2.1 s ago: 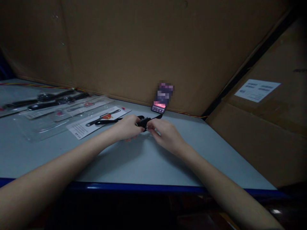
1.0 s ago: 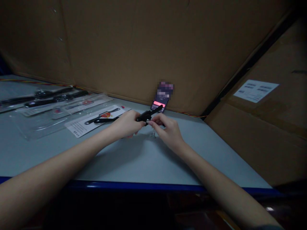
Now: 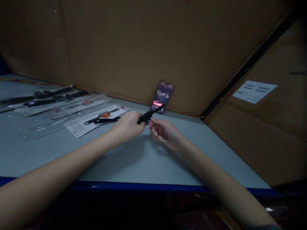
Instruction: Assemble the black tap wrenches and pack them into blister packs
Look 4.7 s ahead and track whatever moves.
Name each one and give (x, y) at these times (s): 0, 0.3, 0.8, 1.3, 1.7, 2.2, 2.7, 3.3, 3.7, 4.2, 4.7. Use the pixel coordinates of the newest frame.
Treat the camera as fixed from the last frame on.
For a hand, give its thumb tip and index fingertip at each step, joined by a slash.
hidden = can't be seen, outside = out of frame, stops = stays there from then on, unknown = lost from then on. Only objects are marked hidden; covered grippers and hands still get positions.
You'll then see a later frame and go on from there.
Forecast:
right hand: (151, 118)/(150, 129) (149, 124)/(152, 124) (150, 123)/(152, 123) (152, 120)/(152, 122) (153, 120)/(151, 124) (155, 119)/(150, 122) (151, 121)/(150, 125) (152, 121)/(152, 123) (150, 121)/(150, 127) (150, 126)/(150, 119) (151, 120)/(150, 130)

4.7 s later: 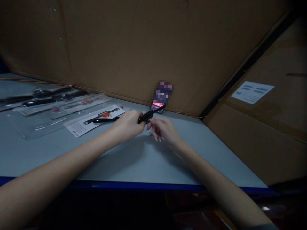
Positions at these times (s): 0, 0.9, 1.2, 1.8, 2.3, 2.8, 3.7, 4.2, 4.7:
black tap wrench: (146, 116) (146, 122) (148, 122) (147, 126) (147, 126) (146, 127) (146, 126) (145, 126) (151, 113)
left hand: (145, 122)/(142, 126) (146, 130)/(144, 131) (149, 131)/(144, 131) (149, 135)/(142, 135) (148, 135)/(143, 134) (147, 132)/(143, 135) (147, 131)/(142, 133) (148, 135)/(142, 133) (155, 123)/(150, 124)
right hand: (151, 120)/(149, 130) (150, 129)/(152, 129) (151, 130)/(154, 125) (151, 132)/(154, 128) (151, 136)/(153, 118) (148, 138)/(153, 128) (149, 137)/(150, 121) (147, 129)/(149, 132) (165, 111)/(160, 108)

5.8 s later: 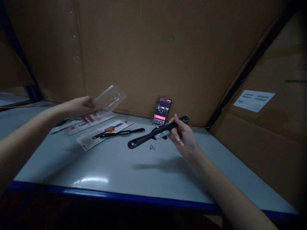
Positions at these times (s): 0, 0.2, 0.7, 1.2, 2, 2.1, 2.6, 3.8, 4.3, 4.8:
black tap wrench: (160, 132) (158, 131) (150, 137) (141, 143) (145, 135) (148, 138) (149, 137) (158, 132) (155, 137) (151, 143)
clear plastic blister shell: (101, 105) (121, 126) (138, 149) (138, 149) (138, 143) (142, 142) (146, 140) (159, 134) (154, 141) (149, 147)
yellow and white backing card: (106, 132) (106, 132) (106, 132) (106, 132) (106, 132) (106, 132) (106, 132) (122, 96) (155, 128) (156, 130)
left hand: (97, 110)/(97, 111) (120, 126)/(126, 122) (146, 143)/(149, 140) (142, 150)/(148, 139) (147, 136)/(148, 131) (148, 139)/(149, 131) (146, 126)/(149, 129) (120, 105)/(123, 100) (159, 134)/(162, 129) (137, 132)/(144, 130)
right hand: (175, 115)/(171, 124) (174, 116)/(170, 123) (162, 123)/(157, 126) (172, 119)/(177, 110) (151, 132)/(144, 135) (150, 134)/(144, 136) (151, 134)/(147, 134) (159, 128)/(155, 127) (160, 126)/(156, 126) (161, 125)/(155, 126)

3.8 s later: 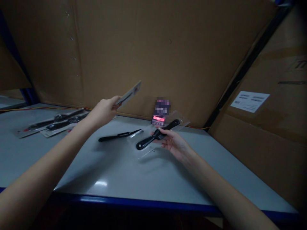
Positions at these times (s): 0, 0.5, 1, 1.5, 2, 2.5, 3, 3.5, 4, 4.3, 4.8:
black tap wrench: (159, 134) (155, 139) (152, 145) (152, 140) (144, 145) (145, 142) (146, 139) (147, 138) (141, 139) (142, 138) hidden
clear plastic blister shell: (160, 137) (155, 143) (150, 150) (150, 145) (142, 148) (143, 145) (143, 143) (144, 142) (139, 141) (140, 140) (126, 153)
yellow and white backing card: (122, 99) (156, 131) (157, 133) (160, 129) (204, 118) (209, 119) (211, 116) (209, 116) (173, 125) (173, 125) (155, 135)
left hand: (120, 108)/(123, 102) (160, 137)/(162, 131) (137, 135)/(144, 132) (143, 146)/(151, 133) (129, 149)/(146, 136) (130, 146)/(144, 132) (131, 145)/(144, 130) (131, 143)/(144, 127) (135, 139)/(145, 126) (136, 132)/(146, 125) (139, 141)/(147, 130)
right hand: (159, 130)/(155, 129) (160, 128)/(157, 128) (161, 127)/(155, 128) (165, 126)/(158, 127) (206, 115)/(206, 113) (207, 115)/(210, 114) (211, 113)/(213, 111) (207, 112)/(209, 112) (174, 122)/(175, 112) (203, 111)/(193, 108) (177, 121)/(184, 113)

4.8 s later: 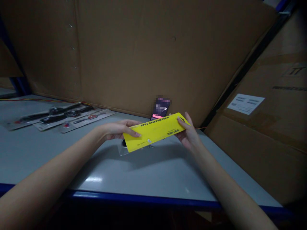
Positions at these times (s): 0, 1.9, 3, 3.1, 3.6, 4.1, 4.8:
black tap wrench: hidden (86, 120) (98, 120) stops
black tap wrench: hidden (122, 131) (124, 134) (124, 134) (124, 134) (137, 136) (137, 135)
clear plastic blister shell: (126, 149) (85, 121) (95, 123) stops
yellow and white backing card: (156, 132) (89, 120) (97, 126) stops
small black cap plate: (162, 133) (162, 133) (160, 134) (161, 134) (160, 135) (162, 136) (162, 142)
left hand: (140, 138)/(147, 127) (101, 125)/(103, 115) (132, 137)/(123, 134) (131, 138)/(123, 135) (133, 134)/(130, 129) (140, 134)/(141, 134) (139, 134)/(141, 132)
right hand: (178, 120)/(184, 112) (172, 121)/(169, 117) (160, 136)/(163, 132) (160, 137)/(162, 134) (159, 138)/(162, 134) (161, 140)/(164, 136) (162, 148)/(164, 144)

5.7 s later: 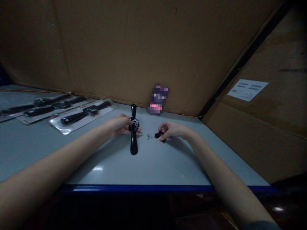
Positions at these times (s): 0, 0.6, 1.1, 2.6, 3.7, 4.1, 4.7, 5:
black tap wrench: (134, 125) (141, 128) (137, 126) (143, 128) (141, 128) (140, 128) (143, 130) (144, 130)
small black cap plate: (159, 134) (151, 124) (140, 122) (142, 126) (144, 125) stops
left hand: (135, 124)/(139, 122) (144, 125)/(148, 120) (141, 119)/(142, 121) (145, 120)/(146, 121) (147, 121)/(147, 122) (146, 122)/(146, 123) (145, 126)/(145, 122) (146, 127)/(147, 123)
right hand: (159, 141)/(159, 134) (150, 125)/(150, 119) (155, 128)/(155, 117) (147, 128)/(145, 126) (147, 130)/(145, 130) (150, 123)/(144, 122) (145, 126)/(149, 124) (147, 121)/(150, 122)

